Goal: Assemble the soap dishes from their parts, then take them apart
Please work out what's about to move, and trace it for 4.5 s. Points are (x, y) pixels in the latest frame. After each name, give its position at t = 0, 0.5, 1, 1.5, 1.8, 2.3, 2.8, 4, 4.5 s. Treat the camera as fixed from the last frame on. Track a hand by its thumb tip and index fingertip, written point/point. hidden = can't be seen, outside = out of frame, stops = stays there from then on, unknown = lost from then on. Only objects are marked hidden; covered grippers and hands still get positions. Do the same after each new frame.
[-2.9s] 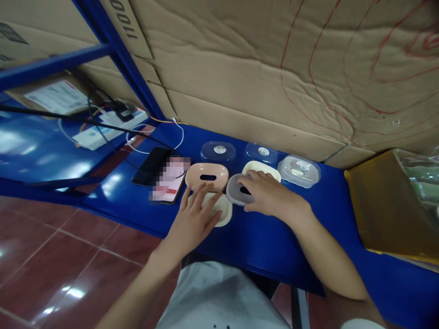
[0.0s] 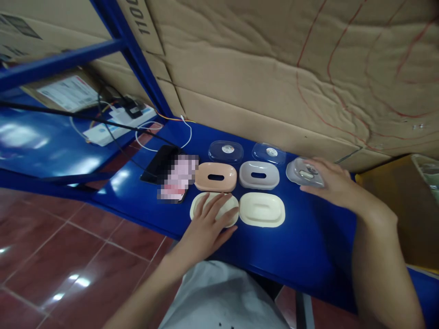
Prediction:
gray slotted soap dish insert: (307, 175) (307, 182) (310, 199) (310, 199) (310, 199) (310, 199) (310, 197) (319, 199) (299, 177)
right hand: (301, 186)/(300, 164) (310, 190)/(312, 167) (304, 180)/(308, 160) (298, 174)/(305, 156) (297, 174)/(304, 156) (303, 173)/(304, 156) (303, 212)/(303, 189) (314, 209)/(310, 193) (295, 192)/(293, 172)

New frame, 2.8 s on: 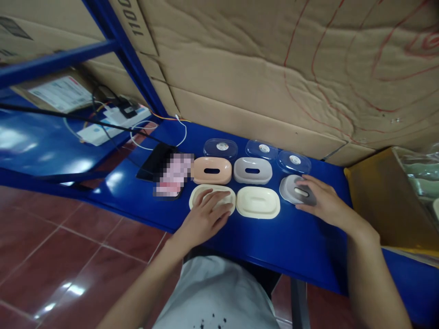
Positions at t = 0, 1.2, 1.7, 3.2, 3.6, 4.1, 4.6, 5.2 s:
peach slotted soap dish insert: (212, 171) (212, 171) (212, 171) (211, 171) (211, 172) (215, 172) (219, 200) (221, 196)
gray slotted soap dish insert: (253, 171) (253, 171) (253, 171) (253, 171) (259, 171) stops
gray slotted soap dish insert: (300, 191) (308, 192) (291, 172) (301, 186) stops
cream soap dish base: (258, 202) (258, 202) (258, 202) (261, 204) (264, 201) (276, 204) stops
left hand: (225, 213)/(233, 209) (224, 212)/(232, 209) (224, 211)/(231, 208) (222, 187)/(224, 170) (223, 184)/(225, 168) (223, 183)/(224, 162) (229, 215)/(229, 188) (232, 196)/(235, 173)
right hand: (295, 206)/(294, 184) (304, 201)/(301, 187) (287, 186)/(284, 168) (255, 202)/(251, 183) (257, 199)/(255, 178) (260, 216)/(254, 195) (256, 221)/(249, 202) (255, 223)/(246, 204)

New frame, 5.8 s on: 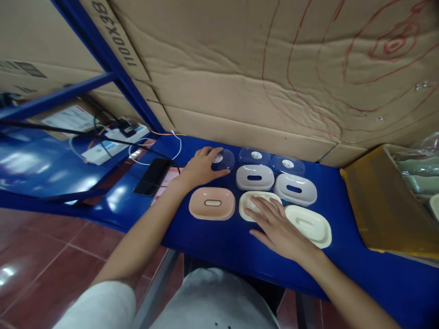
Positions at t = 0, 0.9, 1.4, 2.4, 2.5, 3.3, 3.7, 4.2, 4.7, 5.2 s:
gray slotted soap dish insert: (255, 178) (255, 178) (255, 178) (263, 203) (264, 204) (262, 205) stops
clear lid with sticker: (217, 159) (216, 201) (218, 183) stops
clear lid with sticker: (254, 157) (254, 157) (254, 157) (254, 157) (254, 157) (254, 157) (255, 158) (258, 164) (260, 197) (261, 200)
left hand: (226, 173)/(222, 151) (227, 209)/(221, 185) (247, 191)/(250, 165) (259, 219)/(264, 192) (260, 219)/(265, 192) (255, 217)/(265, 189) (253, 168)/(261, 147) (254, 180)/(261, 155) (261, 214)/(263, 180) (260, 220)/(266, 190)
right hand: (253, 229)/(243, 211) (251, 231)/(241, 214) (262, 212)/(260, 196) (279, 217)/(272, 192) (280, 217)/(273, 191) (270, 220)/(266, 195) (265, 220)/(262, 194) (268, 208)/(272, 180) (270, 216)/(266, 199) (270, 218)/(265, 202)

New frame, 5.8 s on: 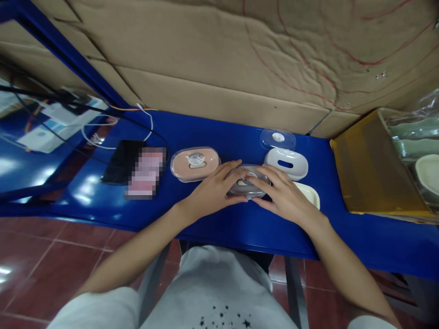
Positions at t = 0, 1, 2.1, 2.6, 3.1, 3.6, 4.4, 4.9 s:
peach slotted soap dish insert: (195, 164) (195, 164) (192, 128) stops
gray slotted soap dish insert: (247, 183) (246, 181) (233, 133) stops
gray slotted soap dish insert: (286, 164) (286, 164) (286, 164) (287, 166) (271, 170) (253, 175) (251, 171) (248, 170)
cream soap dish base: (305, 196) (305, 196) (305, 196) (296, 199) (254, 176) hidden hidden hidden
clear lid with sticker: (195, 161) (195, 161) (191, 123) stops
clear lid with sticker: (247, 179) (247, 177) (234, 129) stops
clear lid with sticker: (278, 140) (278, 140) (278, 140) (278, 140) (278, 140) (278, 140) (278, 140) (281, 157)
left hand: (248, 200)/(249, 171) (241, 198)/(252, 171) (214, 150)/(217, 132) (279, 213)/(278, 200) (242, 192)/(252, 170) (239, 191)/(249, 172) (238, 189)/(246, 173) (236, 190)/(243, 175)
right hand: (256, 197)/(247, 179) (254, 195)/(244, 178) (253, 151)/(251, 130) (286, 179)/(288, 155) (271, 188)/(273, 161) (255, 195)/(256, 166) (259, 197)/(256, 167) (276, 170)/(285, 147)

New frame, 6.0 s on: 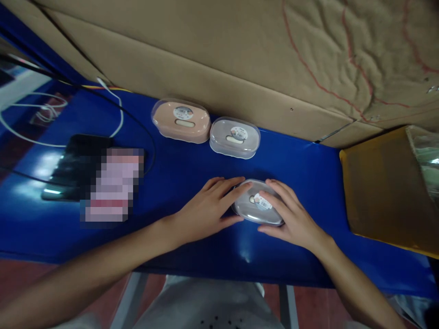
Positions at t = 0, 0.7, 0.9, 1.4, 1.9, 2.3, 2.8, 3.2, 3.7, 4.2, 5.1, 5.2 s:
peach slotted soap dish insert: (182, 122) (182, 122) (180, 121) (188, 165) (205, 203) (205, 203) (205, 204) (208, 214) (184, 169) (190, 173) (186, 179) (186, 179)
gray slotted soap dish insert: (235, 139) (235, 139) (235, 139) (235, 139) (235, 139) (235, 139) (235, 139) (235, 139) (235, 139) (235, 139) (243, 153) (244, 158)
gray slotted soap dish insert: (258, 203) (289, 169) (297, 162) (304, 161) stops
clear lid with sticker: (182, 117) (182, 117) (181, 116) (188, 161) (199, 171) (187, 142) stops
clear lid with sticker: (236, 135) (236, 135) (236, 135) (236, 135) (236, 135) (236, 135) (236, 135) (236, 135) (236, 135) (236, 135) (244, 149) (245, 154)
clear lid with sticker: (259, 200) (289, 165) (298, 158) (304, 156) stops
left hand: (242, 215)/(255, 185) (234, 160)/(241, 136) (209, 148)/(224, 125) (199, 181)/(213, 161) (207, 192)/(212, 160) (198, 157)/(200, 131) (206, 228)/(213, 202) (205, 236)/(214, 211) (191, 187)/(191, 158) (192, 192)/(197, 165) (194, 193)/(201, 175) (202, 191)/(209, 178)
right hand: (260, 226)/(261, 191) (290, 184)/(295, 163) (301, 181)/(303, 160) (280, 195)/(276, 179) (257, 225)/(244, 211) (257, 225)/(245, 210) (257, 224)/(246, 209) (257, 224)/(245, 210) (257, 224)/(246, 210) (241, 237)/(227, 222) (254, 171)/(239, 135) (255, 175)/(239, 143)

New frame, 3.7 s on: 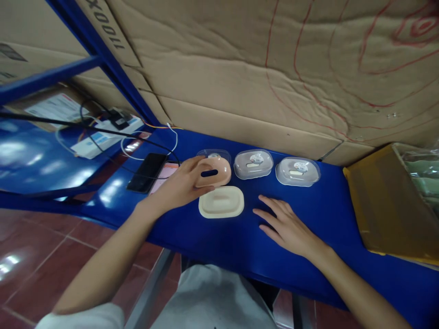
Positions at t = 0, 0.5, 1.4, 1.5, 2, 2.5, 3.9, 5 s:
gray slotted soap dish insert: (254, 164) (254, 164) (252, 166) (253, 170) (261, 188) (261, 188) (253, 181) (250, 175)
clear lid with sticker: (254, 162) (254, 162) (253, 162) (253, 165) (251, 158) (247, 157) stops
left hand: (213, 186)/(215, 167) (212, 193)/(218, 173) (214, 195)/(220, 181) (220, 193)/(226, 183) (244, 201)/(248, 192) (241, 196)/(243, 197) (246, 228)/(252, 228) (251, 229)/(257, 211)
right hand: (263, 225)/(254, 212) (249, 235)/(237, 219) (261, 181)/(249, 153) (261, 184)/(249, 158) (255, 169)/(253, 156) (254, 171)/(251, 164) (259, 193)/(251, 186) (294, 186)/(285, 158)

